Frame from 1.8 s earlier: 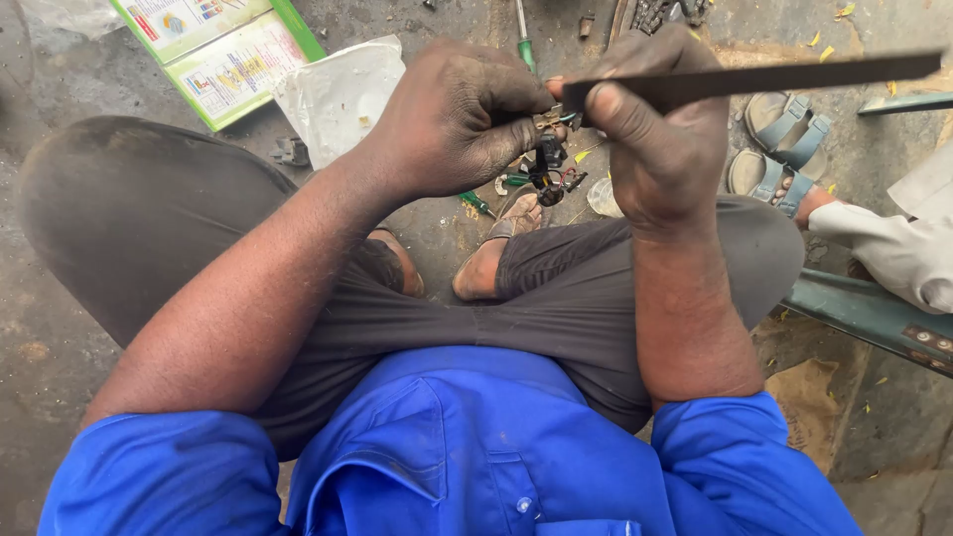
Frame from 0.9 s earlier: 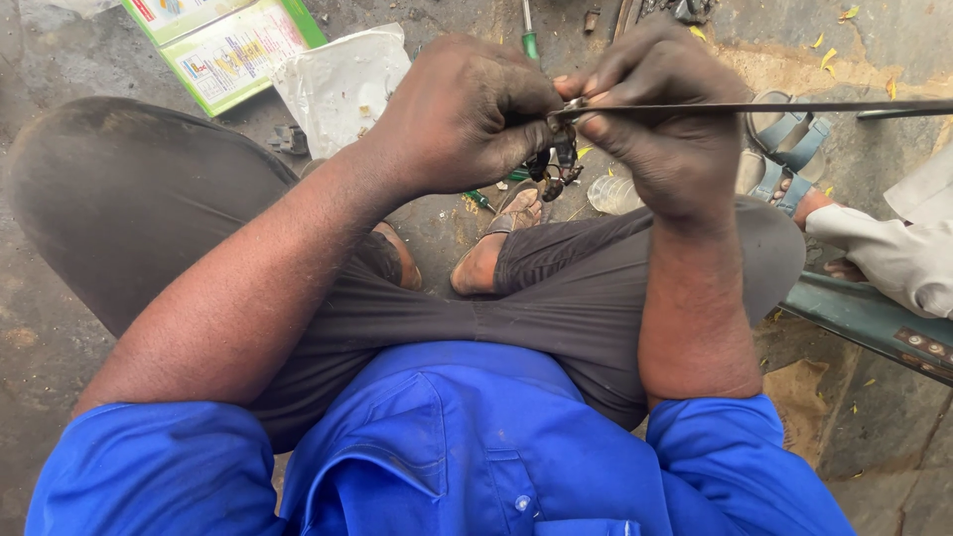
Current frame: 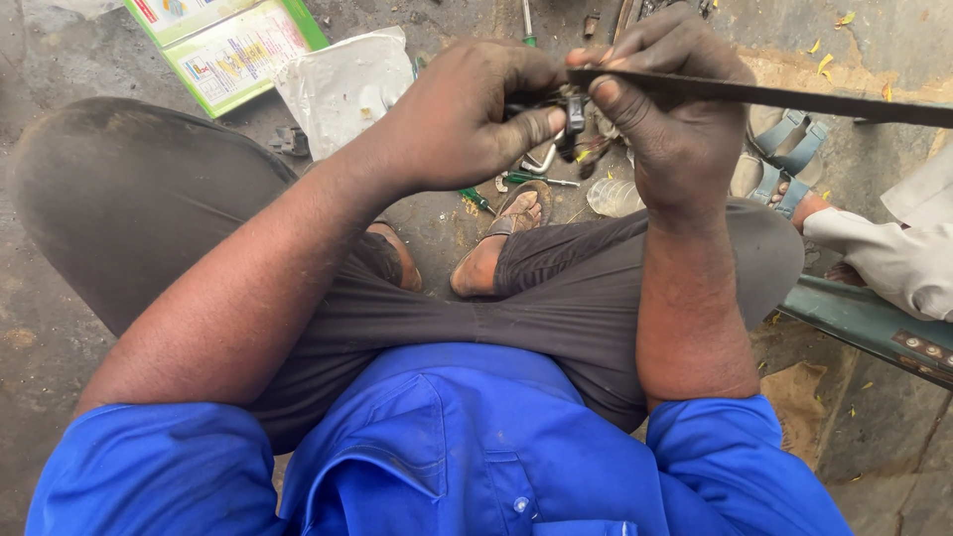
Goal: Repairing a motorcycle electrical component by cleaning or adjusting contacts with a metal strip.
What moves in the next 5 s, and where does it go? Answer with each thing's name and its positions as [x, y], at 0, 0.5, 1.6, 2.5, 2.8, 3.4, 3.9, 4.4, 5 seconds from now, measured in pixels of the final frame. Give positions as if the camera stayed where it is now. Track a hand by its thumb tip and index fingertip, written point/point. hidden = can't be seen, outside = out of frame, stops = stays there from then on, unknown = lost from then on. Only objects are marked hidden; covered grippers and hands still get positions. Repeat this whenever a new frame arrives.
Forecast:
long flat hacksaw blade strip: [774, 97] [817, 70] [787, 113] [787, 101] [790, 95] [790, 109] [780, 133] [791, 123] [779, 134]
black electrical switch assembly with wires: [572, 116] [582, 77] [580, 65] [574, 65] [574, 63] [582, 60] [579, 52] [588, 60] [584, 52]
left hand: [557, 120]/[549, 106] [567, 94]/[569, 66] [564, 92]/[558, 73] [564, 90]/[555, 74] [560, 90]/[557, 69] [562, 85]/[561, 65] [561, 79]/[561, 61] [568, 76]/[571, 61] [556, 77]/[570, 59]
right hand: [594, 90]/[621, 81] [683, 40]/[718, 8] [601, 80]/[617, 66] [596, 73]/[610, 63] [594, 76]/[610, 64] [605, 81]/[620, 70] [601, 80]/[618, 71] [616, 86]/[636, 78] [598, 86]/[613, 82]

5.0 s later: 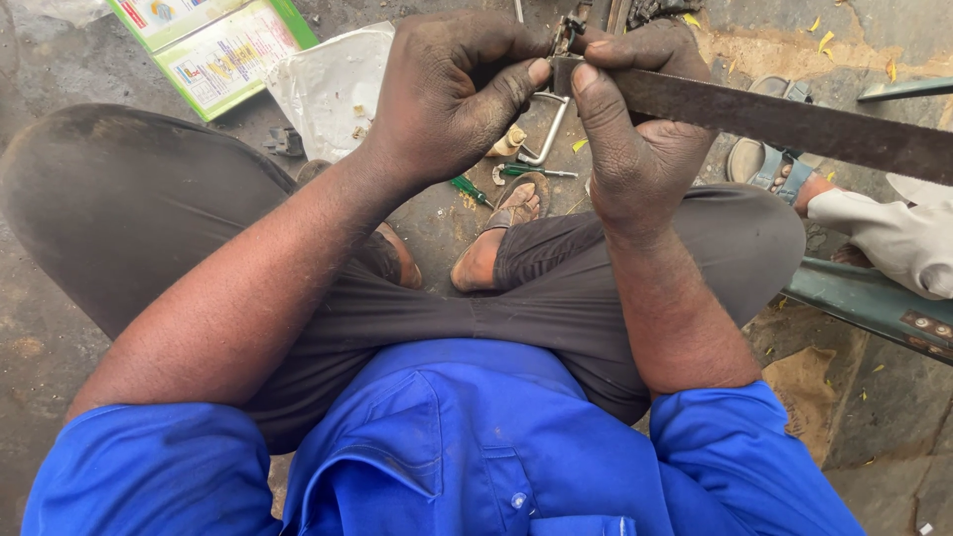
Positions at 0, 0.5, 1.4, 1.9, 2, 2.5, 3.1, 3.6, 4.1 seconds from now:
long flat hacksaw blade strip: [767, 119] [761, 137] [744, 147] [745, 148] [747, 149] [757, 138] [754, 140] [764, 118] [775, 123]
left hand: [539, 69]/[552, 50] [544, 69]/[546, 62] [540, 73]/[541, 63] [532, 68]/[539, 66] [541, 72]/[540, 63] [539, 72]/[549, 68] [545, 74]/[544, 66] [538, 64]/[553, 60] [560, 76]/[562, 55]
right hand: [582, 77]/[597, 73] [579, 80]/[596, 70] [567, 76]/[585, 73] [567, 80]/[584, 73] [566, 82]/[582, 75] [569, 80]/[587, 80] [571, 78]/[590, 68] [579, 84]/[599, 73] [596, 85]/[615, 83]

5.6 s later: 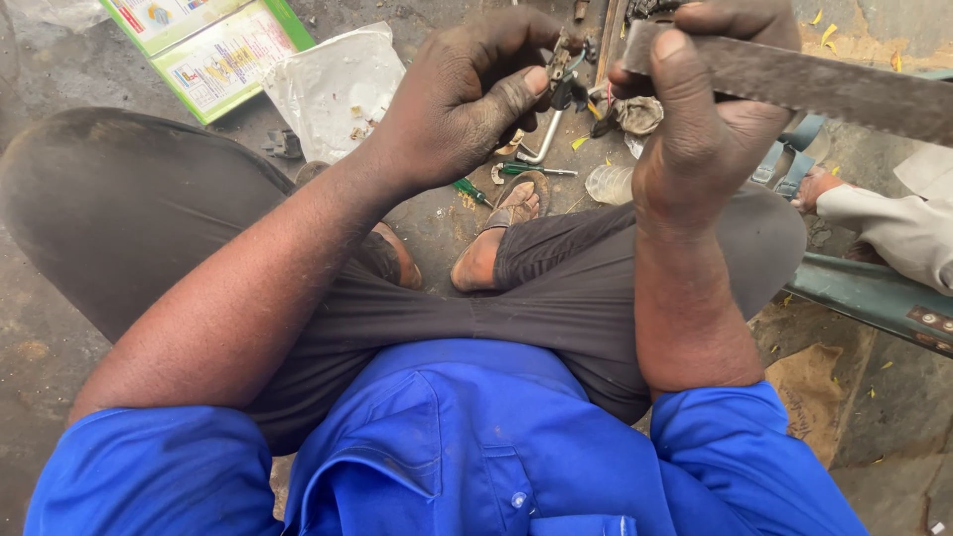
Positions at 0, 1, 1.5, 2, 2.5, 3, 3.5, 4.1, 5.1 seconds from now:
long flat hacksaw blade strip: [804, 82] [821, 75] [724, 56] [696, 48] outside hidden hidden hidden hidden
black electrical switch assembly with wires: [563, 74] [586, 97] [521, 130] [560, 132] [528, 40] [527, 79] [557, 73] [551, 74] [523, 75]
small cream squeeze bottle with nozzle: [508, 144] [508, 144] [508, 144] [508, 144] [508, 144] [508, 144] [524, 118] outside [574, 63]
left hand: [544, 72]/[567, 42] [560, 102]/[568, 85] [508, 99]/[524, 76] [571, 66]/[560, 80] outside/[542, 11] [521, 51]/[513, 71] [545, 58]/[557, 62] [548, 57]/[556, 41] [527, 37]/[522, 52]
right hand: [668, 41]/[696, 25] [641, 38]/[666, 13] [637, 23]/[636, 12] [620, 28]/[624, 22] [543, 62]/[547, 63] [577, 117]/[600, 107] [507, 77]/[506, 73] outside unknown

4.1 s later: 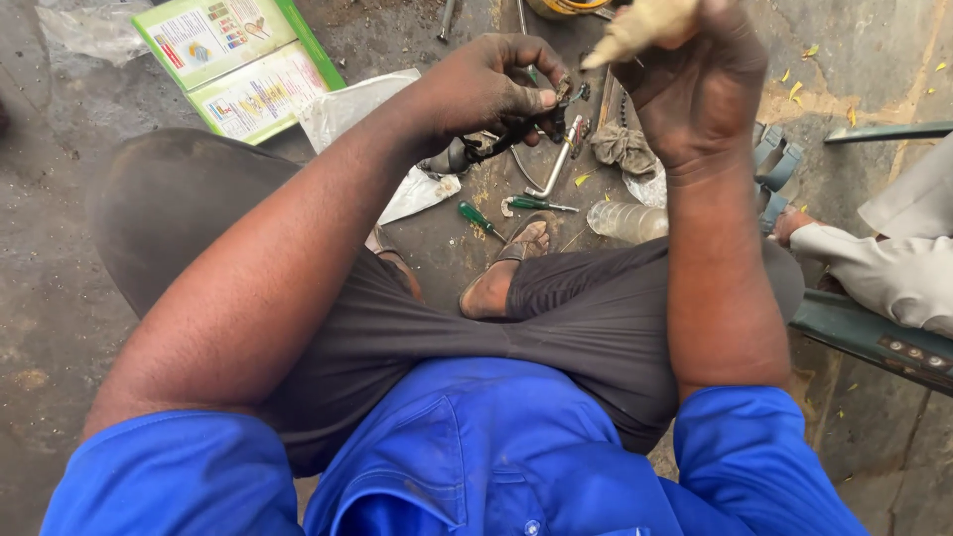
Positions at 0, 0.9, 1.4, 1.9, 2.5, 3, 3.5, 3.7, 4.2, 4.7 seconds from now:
long flat hacksaw blade strip: hidden hidden hidden hidden hidden hidden hidden [734, 85] [674, 89] [684, 90]
black electrical switch assembly with wires: [554, 113] [526, 111] [523, 114] [528, 121] [582, 120] [556, 127] [572, 158] [575, 172] [567, 174] [568, 162]
small cream squeeze bottle with nozzle: [645, 27] [577, 103] [561, 122] [558, 146] [542, 158] [524, 171] stops
left hand: [553, 98]/[559, 85] [532, 79]/[526, 92] [525, 84]/[518, 90] [528, 96]/[516, 110] [571, 116]/[586, 113] [548, 112]/[554, 135] [569, 130]/[556, 163] [574, 147]/[554, 179] [570, 158]/[557, 176] [572, 141]/[566, 153]

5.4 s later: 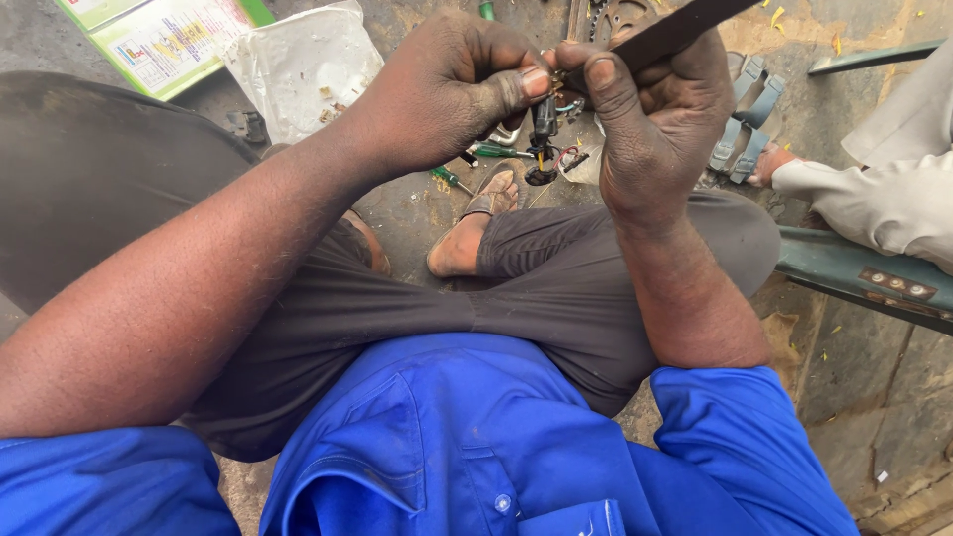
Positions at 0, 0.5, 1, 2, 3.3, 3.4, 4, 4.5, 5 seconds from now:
long flat hacksaw blade strip: [677, 30] [635, 31] [642, 33] [655, 30] [773, 38] [778, 46] [753, 46] [753, 59] [738, 51]
left hand: [548, 83]/[533, 109] [534, 91]/[525, 113] [537, 87]/[527, 107] [534, 103]/[521, 112] [539, 79]/[539, 107] [540, 79]/[537, 108] [538, 79]/[535, 104] [538, 79]/[528, 107] [549, 74]/[535, 111]
right hand: [604, 60]/[636, 24] [585, 65]/[598, 49] [593, 55]/[613, 35] [589, 72]/[611, 48] [595, 60]/[612, 49] [595, 62]/[614, 46] [590, 61]/[599, 50] [597, 62]/[613, 57] [624, 55]/[630, 41]

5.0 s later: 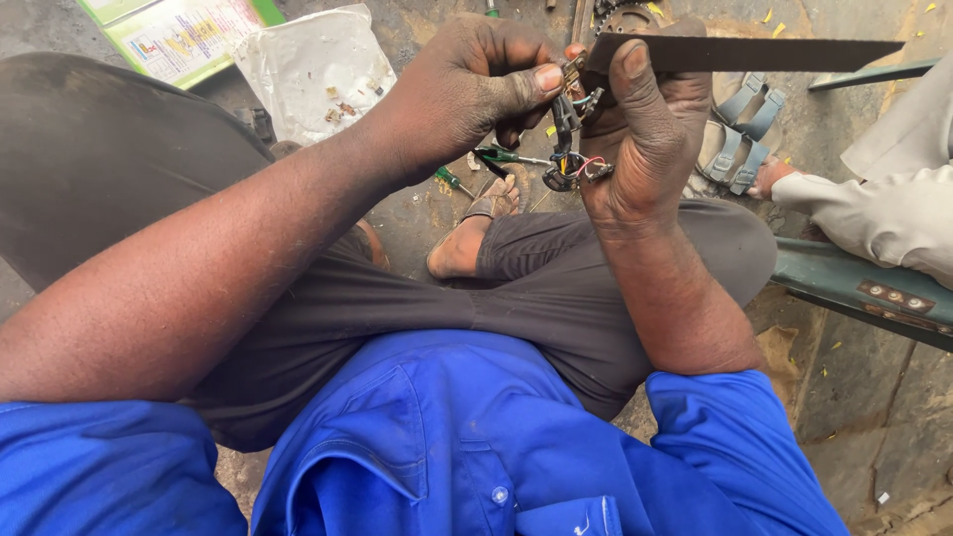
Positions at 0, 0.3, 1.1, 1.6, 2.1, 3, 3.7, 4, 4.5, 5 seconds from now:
long flat hacksaw blade strip: [744, 54] [746, 56] [726, 55] [740, 52] [751, 48] [768, 99] [794, 46] [767, 44] [727, 40] hidden
black electrical switch assembly with wires: [567, 107] [566, 104] [556, 114] [558, 111] [547, 118] [562, 104] [558, 69] [566, 69] stops
left hand: [560, 74]/[545, 111] [562, 73]/[544, 109] [549, 89]/[547, 109] [549, 83]/[555, 97] [539, 87]/[548, 103] [555, 78]/[558, 87] [546, 41]/[545, 43] [553, 47]/[551, 47] [551, 41]/[550, 33] [556, 54]/[556, 56]
right hand: [633, 57]/[639, 44] [638, 55]/[641, 46] [604, 59]/[612, 48] [611, 57]/[615, 47] [591, 68]/[603, 55] [618, 66]/[640, 65] [637, 80]/[647, 58] [575, 78]/[596, 52] [592, 71]/[597, 49] [574, 76]/[586, 45]

